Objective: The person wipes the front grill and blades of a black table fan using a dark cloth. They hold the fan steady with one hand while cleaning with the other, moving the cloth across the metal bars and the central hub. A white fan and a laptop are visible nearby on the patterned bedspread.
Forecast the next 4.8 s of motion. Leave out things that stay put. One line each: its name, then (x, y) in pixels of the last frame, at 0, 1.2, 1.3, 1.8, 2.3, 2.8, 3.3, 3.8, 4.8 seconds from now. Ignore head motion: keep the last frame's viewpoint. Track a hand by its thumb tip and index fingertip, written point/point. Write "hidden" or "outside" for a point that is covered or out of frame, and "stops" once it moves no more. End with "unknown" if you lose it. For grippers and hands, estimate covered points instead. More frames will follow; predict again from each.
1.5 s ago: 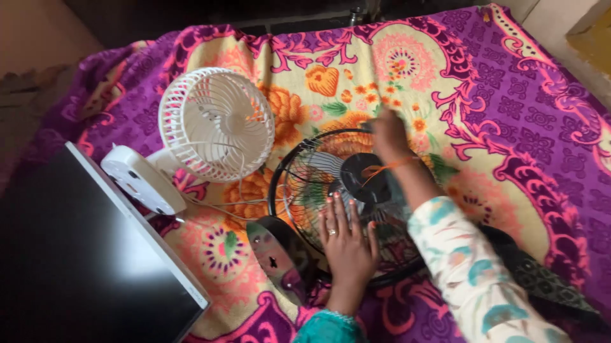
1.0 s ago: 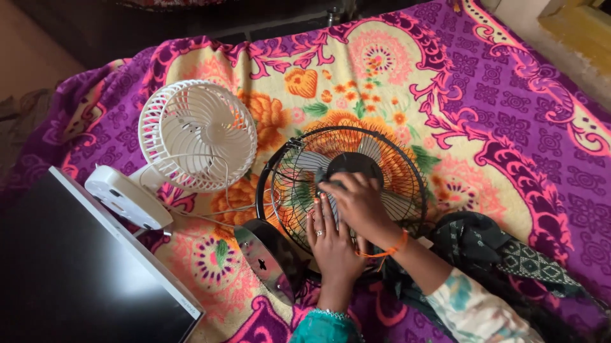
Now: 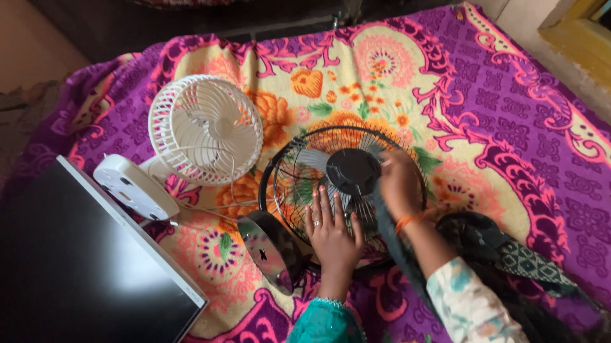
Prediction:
dark patterned cloth: (468, 252) (458, 245) (470, 248) (459, 249) (459, 246) (465, 236) (471, 234) (470, 225) (447, 250)
right hand: (387, 165)/(382, 156) (373, 190)/(367, 176) (355, 203)/(349, 189) (372, 198)/(364, 187) (412, 166)/(404, 157) (404, 170)/(397, 151) (365, 168)/(363, 164) (324, 181)/(308, 181) (418, 155)/(408, 143)

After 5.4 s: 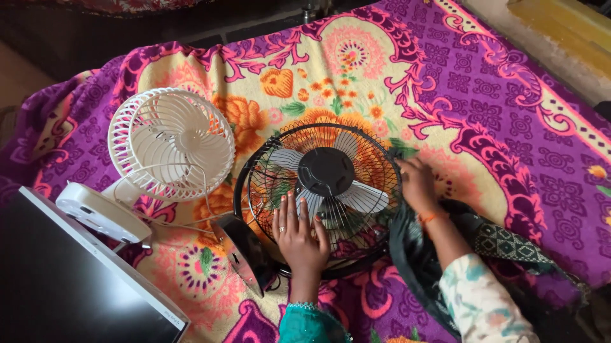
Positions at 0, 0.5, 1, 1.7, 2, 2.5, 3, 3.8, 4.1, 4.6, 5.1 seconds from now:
dark patterned cloth: (434, 248) (440, 240) (444, 225) (445, 213) (477, 226) (437, 202) (436, 233) (447, 243) (421, 248) (433, 242) (445, 251)
left hand: (314, 219)/(303, 200) (316, 219)/(304, 198) (317, 219)/(302, 200) (315, 219)/(302, 199) (316, 218)/(303, 199) (318, 219)/(303, 200) (324, 224)/(287, 200) (318, 219)/(305, 199) (315, 218)/(301, 200) (316, 219)/(302, 199) (315, 222)/(302, 204)
right hand: (403, 172)/(394, 159) (358, 193)/(343, 172) (299, 187)/(285, 183) (283, 160)/(267, 155) (342, 118)/(339, 115) (266, 153)/(258, 151) (315, 210)/(307, 196) (348, 213)/(339, 198) (391, 171)/(382, 151) (376, 184)/(366, 171) (343, 232)/(327, 217)

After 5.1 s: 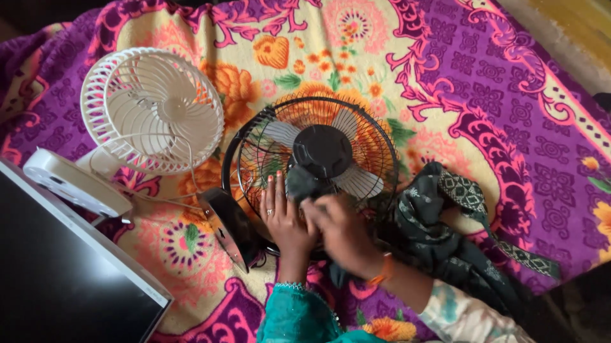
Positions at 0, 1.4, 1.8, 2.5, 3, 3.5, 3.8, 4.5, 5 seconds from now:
dark patterned cloth: (434, 233) (420, 217) (425, 216) (433, 220) (418, 224) (413, 232) (424, 221) (418, 203) (425, 191)
left hand: (303, 201)/(291, 182) (301, 200)/(289, 178) (304, 202)/(284, 179) (293, 197)/(281, 175) (295, 200)/(283, 177) (293, 198)/(283, 175) (292, 199)/(283, 175) (298, 201)/(264, 178) (286, 205)/(251, 180)
right hand: (333, 212)/(317, 196) (323, 165)/(312, 156) (281, 180)/(275, 170) (317, 207)/(307, 193) (356, 186)/(345, 167) (425, 159)/(424, 139) (333, 174)/(331, 156) (280, 163)/(267, 157) (287, 109)/(292, 102)

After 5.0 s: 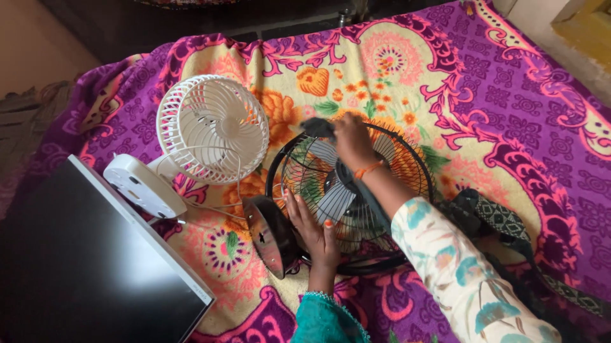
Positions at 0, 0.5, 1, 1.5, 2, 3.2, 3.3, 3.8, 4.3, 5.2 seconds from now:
dark patterned cloth: (463, 219) (420, 242) (436, 252) (458, 257) (457, 259) (433, 254) (457, 254) (432, 238) (454, 228) (447, 216)
left hand: (327, 220)/(296, 194) (325, 211)/(316, 191) (324, 213)/(317, 192) (328, 213)/(322, 193) (323, 211)/(317, 191) (322, 212)/(313, 192) (324, 212)/(315, 192) (324, 212)/(314, 193) stops
right hand: (330, 133)/(334, 127) (381, 141)/(380, 136) (375, 174)/(367, 162) (386, 200)/(383, 186) (396, 192)/(394, 179) (406, 164)/(401, 156) (370, 197)/(367, 185) (342, 161)/(335, 158) (382, 134)/(382, 131) (274, 176)/(268, 168)

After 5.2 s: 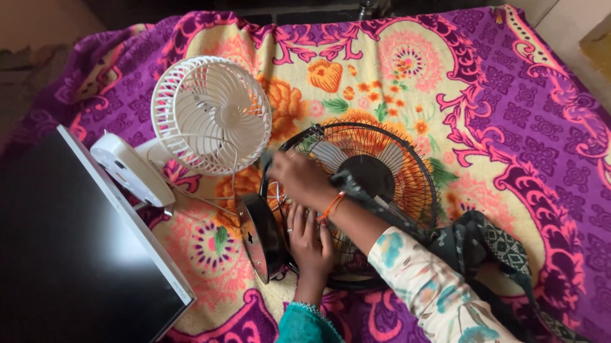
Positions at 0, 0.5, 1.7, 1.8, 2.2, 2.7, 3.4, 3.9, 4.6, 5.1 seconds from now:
dark patterned cloth: (453, 243) (472, 253) (434, 270) (432, 276) (438, 276) (442, 273) (436, 281) (421, 284) (408, 280) (401, 276)
left hand: (321, 223)/(314, 203) (326, 226)/(322, 204) (324, 226)/(321, 203) (325, 225)/(321, 201) (322, 225)/(318, 203) (321, 226)/(317, 202) (324, 226)/(319, 204) (324, 228)/(313, 203) (314, 226)/(300, 202) (311, 222)/(285, 202)
right hand: (278, 177)/(273, 168) (376, 136)/(366, 133) (439, 184)/(437, 173) (427, 195)/(426, 188) (416, 210)/(409, 197) (371, 221)/(371, 220) (354, 234)/(348, 212) (334, 237)/(330, 204) (320, 211)/(309, 196) (312, 188)/(293, 184)

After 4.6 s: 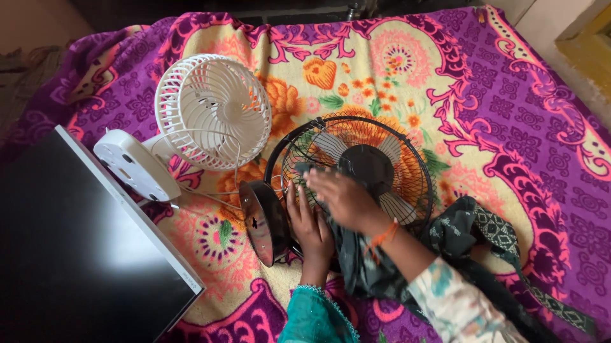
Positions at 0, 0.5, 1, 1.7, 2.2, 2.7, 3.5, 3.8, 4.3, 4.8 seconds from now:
dark patterned cloth: (406, 255) (399, 253) (421, 240) (437, 252) (455, 260) (442, 262) (471, 271) (456, 271) (442, 262) (448, 265)
black table fan: (347, 188) (349, 185) (353, 185) (350, 188) (361, 189) (363, 190) (365, 194) stops
left hand: (315, 209)/(301, 186) (312, 205)/(286, 186) (316, 206)/(296, 186) (313, 211)/(305, 189) (387, 194)/(366, 170) (401, 206)/(381, 178) (405, 212)/(386, 182) (403, 211)/(384, 181) (394, 213)/(383, 184) (396, 217)/(380, 189)
right hand: (320, 195)/(309, 182) (311, 174)/(293, 171) (316, 142)/(299, 137) (360, 192)/(360, 169) (412, 200)/(414, 187) (445, 205)/(440, 192) (415, 219)/(422, 203) (420, 220)/(443, 202) (402, 180)/(401, 163) (409, 214)/(403, 194)

